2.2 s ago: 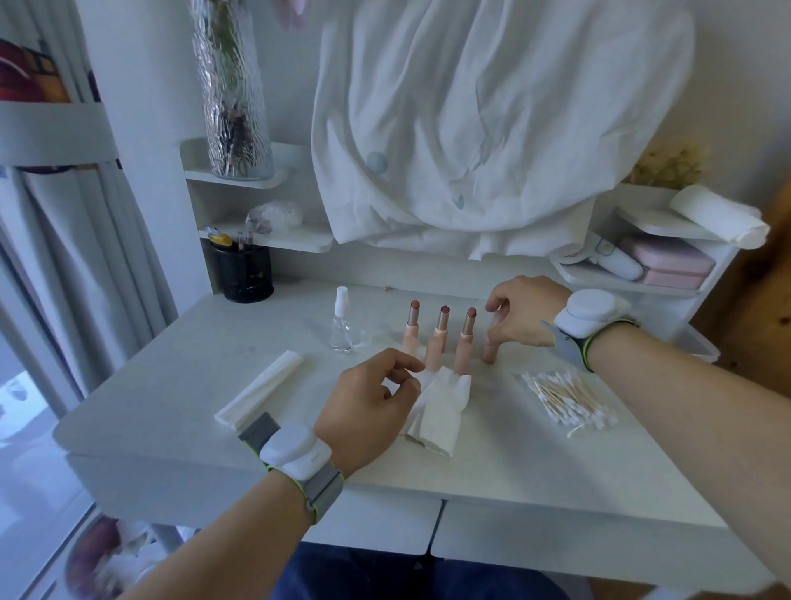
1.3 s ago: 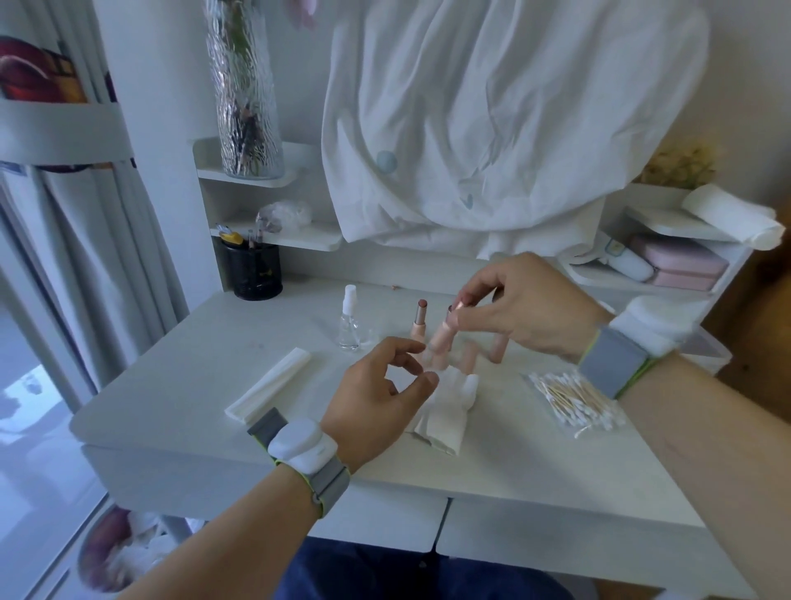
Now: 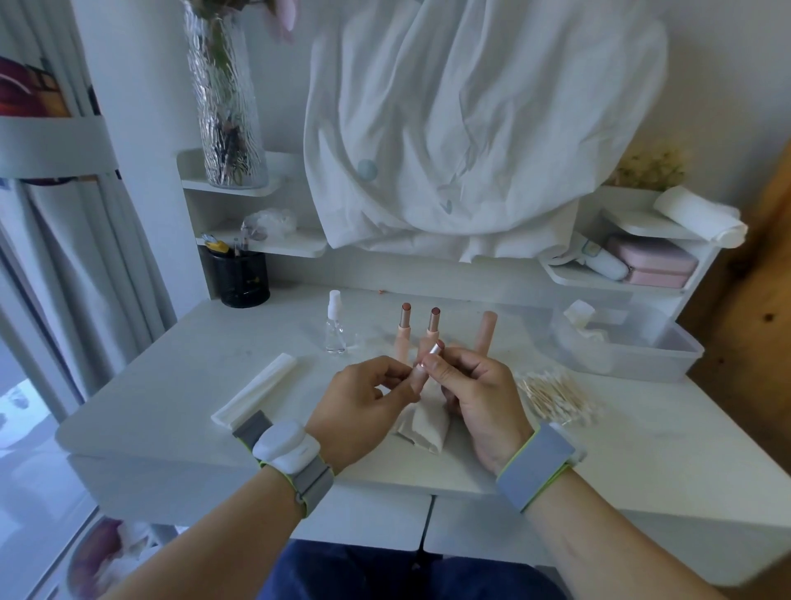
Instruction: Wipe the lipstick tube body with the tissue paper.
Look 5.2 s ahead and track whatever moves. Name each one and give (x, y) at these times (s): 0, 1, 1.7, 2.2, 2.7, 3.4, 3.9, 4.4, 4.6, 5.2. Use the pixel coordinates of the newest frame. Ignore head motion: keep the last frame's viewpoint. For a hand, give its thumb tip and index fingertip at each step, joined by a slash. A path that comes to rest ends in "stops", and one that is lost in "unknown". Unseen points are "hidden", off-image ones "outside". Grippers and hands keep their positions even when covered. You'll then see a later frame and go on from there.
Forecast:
pink lipstick tube: (425, 365) (425, 364) (409, 352) (404, 350) (403, 372) (412, 378) stops
white tissue paper: (426, 423) (426, 423) (419, 412) (426, 397) (411, 352) (422, 350) stops
left hand: (422, 369)/(418, 384) (425, 379)/(414, 376) (404, 357)/(401, 369) (400, 350)/(401, 367) (412, 376)/(414, 373) (412, 371)/(420, 379) (416, 373)/(417, 373) (418, 375)/(411, 374) (414, 371)/(409, 379) (416, 365)/(416, 379)
right hand: (429, 359)/(422, 369) (433, 360)/(425, 362) (419, 412)/(430, 398) (443, 383)/(444, 391) (420, 356)/(424, 346) (434, 357)/(427, 350) (436, 362)/(431, 346) stops

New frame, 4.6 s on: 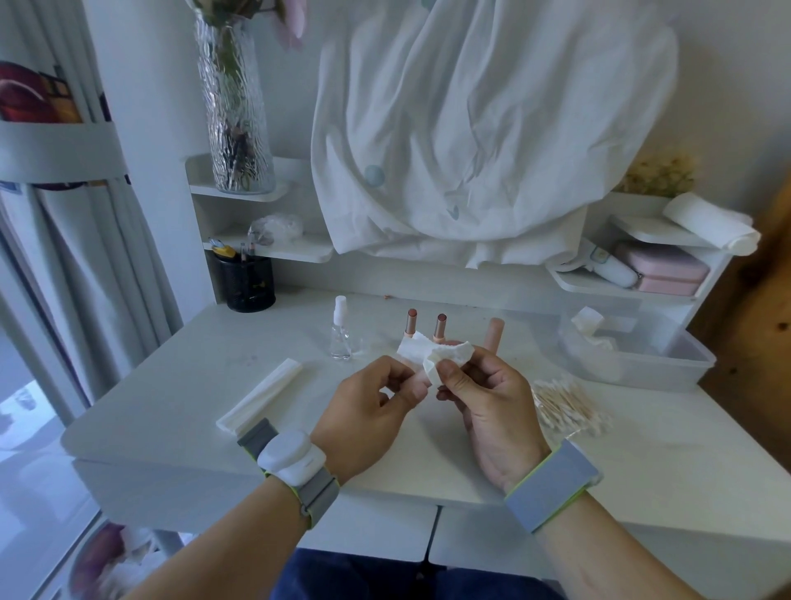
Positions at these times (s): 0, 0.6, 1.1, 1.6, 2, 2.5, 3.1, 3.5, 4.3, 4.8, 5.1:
pink lipstick tube: (419, 381) (420, 381) (420, 380) (420, 380) (420, 381) (412, 355) (412, 357) (417, 363) (412, 367) (402, 377) (403, 378)
pink lipstick cap: (457, 362) (457, 362) (457, 362) (457, 362) (457, 362) (457, 362) (457, 362) (457, 362) (427, 350) (414, 362) (416, 362)
white tissue paper: (434, 355) (433, 355) (433, 355) (433, 355) (435, 354) (467, 377) (440, 427) stops
left hand: (420, 379)/(415, 386) (422, 373)/(422, 387) (427, 382)/(418, 373) (425, 379)/(418, 378) (420, 372)/(422, 390) (400, 356)/(401, 377) (401, 356)/(404, 375) (409, 361)/(403, 376) (409, 361)/(405, 375) (401, 371)/(404, 379) (401, 374)/(404, 381)
right hand: (441, 367)/(439, 349) (442, 367)/(440, 349) (442, 367)/(441, 349) (442, 368)/(440, 349) (446, 368)/(442, 347) (481, 377)/(471, 372) (469, 371)/(455, 364) (456, 356)/(456, 360) (437, 331)/(432, 339) (433, 337)/(425, 346) (433, 341)/(423, 350)

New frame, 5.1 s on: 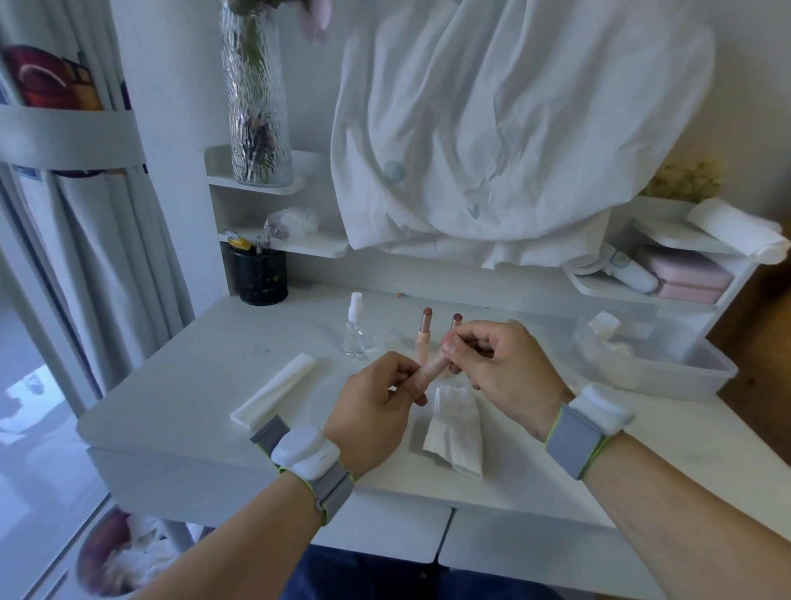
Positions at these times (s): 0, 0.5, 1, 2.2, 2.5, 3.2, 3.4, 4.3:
pink lipstick tube: (420, 377) (433, 366) (482, 345) stops
pink lipstick tube: (457, 319) (457, 319) (457, 319) (447, 336) (448, 313) (429, 356) (431, 352) (440, 384)
pink lipstick cap: (438, 362) (447, 352) (485, 325) stops
white tissue paper: (455, 429) (455, 429) (455, 429) (455, 429) (455, 429) (455, 429) (451, 442) (457, 361)
left hand: (417, 373)/(419, 380) (430, 368)/(427, 366) (418, 374)/(421, 360) (412, 380)/(422, 362) (411, 379)/(421, 361) (417, 359)/(422, 376) (413, 352)/(417, 377) (440, 389)/(442, 389)
right hand: (450, 341)/(440, 350) (457, 330)/(454, 339) (480, 312)/(480, 313) (453, 327)/(447, 316) (463, 296)/(454, 294) (460, 355)/(458, 349) (442, 429)/(445, 419) (461, 379)/(454, 358)

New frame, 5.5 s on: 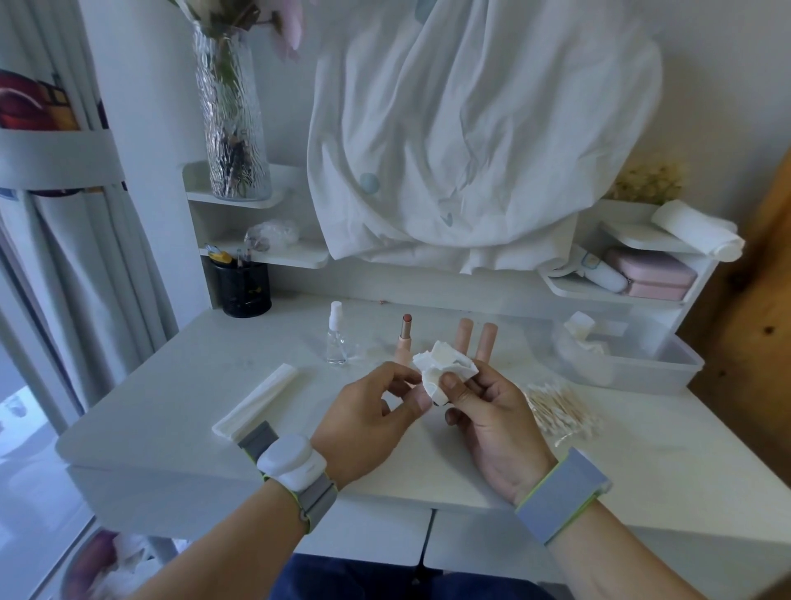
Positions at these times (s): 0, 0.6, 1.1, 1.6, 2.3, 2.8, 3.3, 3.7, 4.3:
left hand: (423, 391)/(419, 387) (422, 396)/(415, 393) (419, 394)/(416, 395) (425, 403)/(413, 391) (423, 401)/(414, 390) (422, 395)/(416, 385) (414, 389)/(416, 388) (420, 395)/(415, 393) (407, 376)/(409, 389)
right hand: (440, 375)/(435, 346) (440, 377)/(435, 355) (437, 377)/(435, 353) (433, 379)/(431, 358) (435, 376)/(429, 353) (436, 378)/(430, 359) (440, 380)/(432, 366) stops

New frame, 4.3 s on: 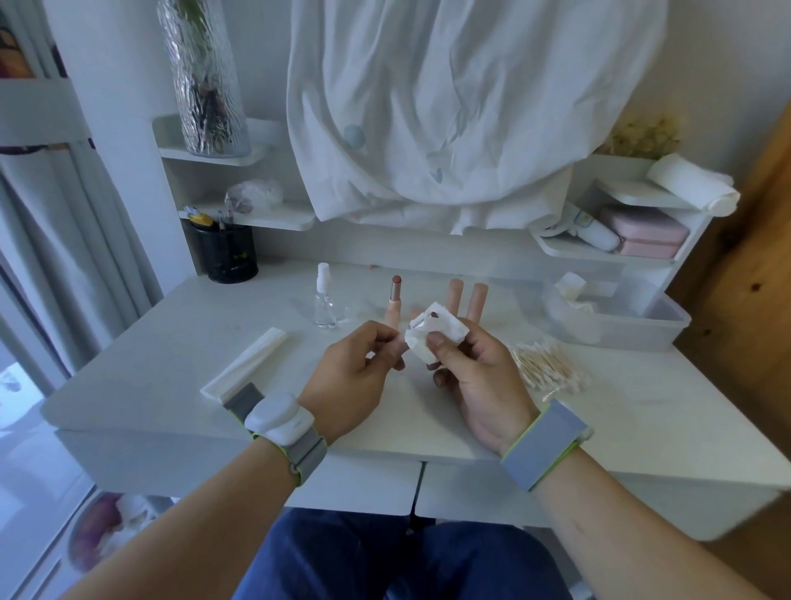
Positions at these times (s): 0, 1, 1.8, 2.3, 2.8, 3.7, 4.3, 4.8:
pink lipstick tube: (400, 348) (389, 319) (387, 321) (379, 339) (378, 346) (414, 316) (419, 310) (419, 310)
pink lipstick cap: (415, 314) (414, 329) (421, 284) (395, 317) (389, 324) (414, 295) (412, 294) (420, 286)
white tissue paper: (434, 330) (416, 392) stops
left hand: (397, 337)/(399, 349) (383, 319)/(381, 333) (383, 321)/(382, 335) (379, 333)/(385, 339) (383, 336)/(387, 345) (374, 336)/(381, 327) stops
right hand: (432, 340)/(425, 326) (414, 316)/(414, 305) (438, 273)/(431, 270) (412, 297)/(407, 295) (407, 302)/(401, 302) (427, 279)/(430, 286) (429, 286)/(421, 279) (391, 293)/(383, 282)

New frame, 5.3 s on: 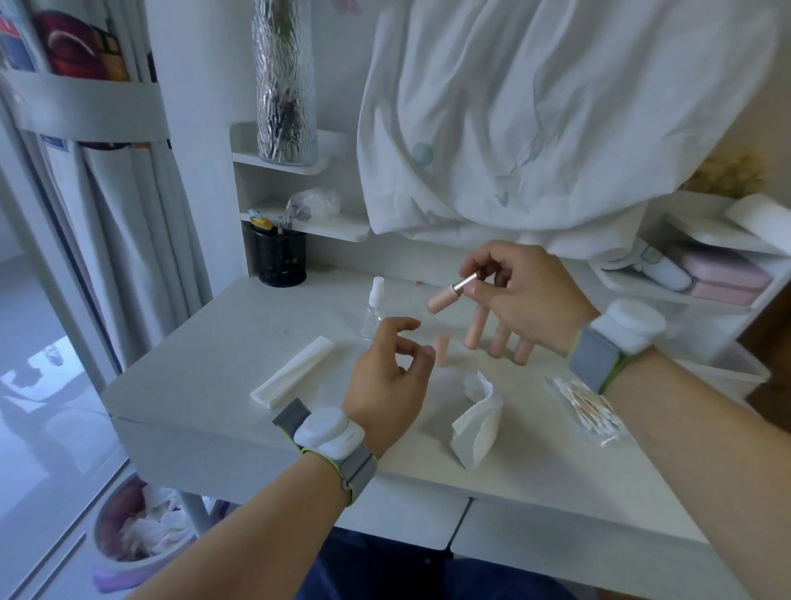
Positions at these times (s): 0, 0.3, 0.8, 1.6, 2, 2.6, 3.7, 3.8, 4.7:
pink lipstick tube: (451, 293) (446, 345) (451, 347) (464, 360) (465, 359) (454, 344) (467, 361) (471, 362) (465, 370)
white tissue paper: (476, 421) (476, 421) (476, 421) (476, 421) (476, 421) (476, 421) (489, 355) (490, 357) (496, 359)
left hand: (427, 343)/(421, 324) (440, 341)/(443, 352) (448, 345)/(445, 354) (465, 367)/(450, 364) (460, 359)/(452, 358) (446, 344)/(440, 363) (463, 367)/(454, 368) (466, 374)/(458, 369) (459, 380)/(454, 372)
right hand: (473, 282)/(465, 280) (454, 342)/(453, 334) (462, 345)/(457, 347) (471, 338)/(455, 342) (475, 335)/(458, 333) (488, 356)/(485, 340) (468, 365)/(476, 338) (480, 369)/(477, 344) (480, 371)/(478, 351)

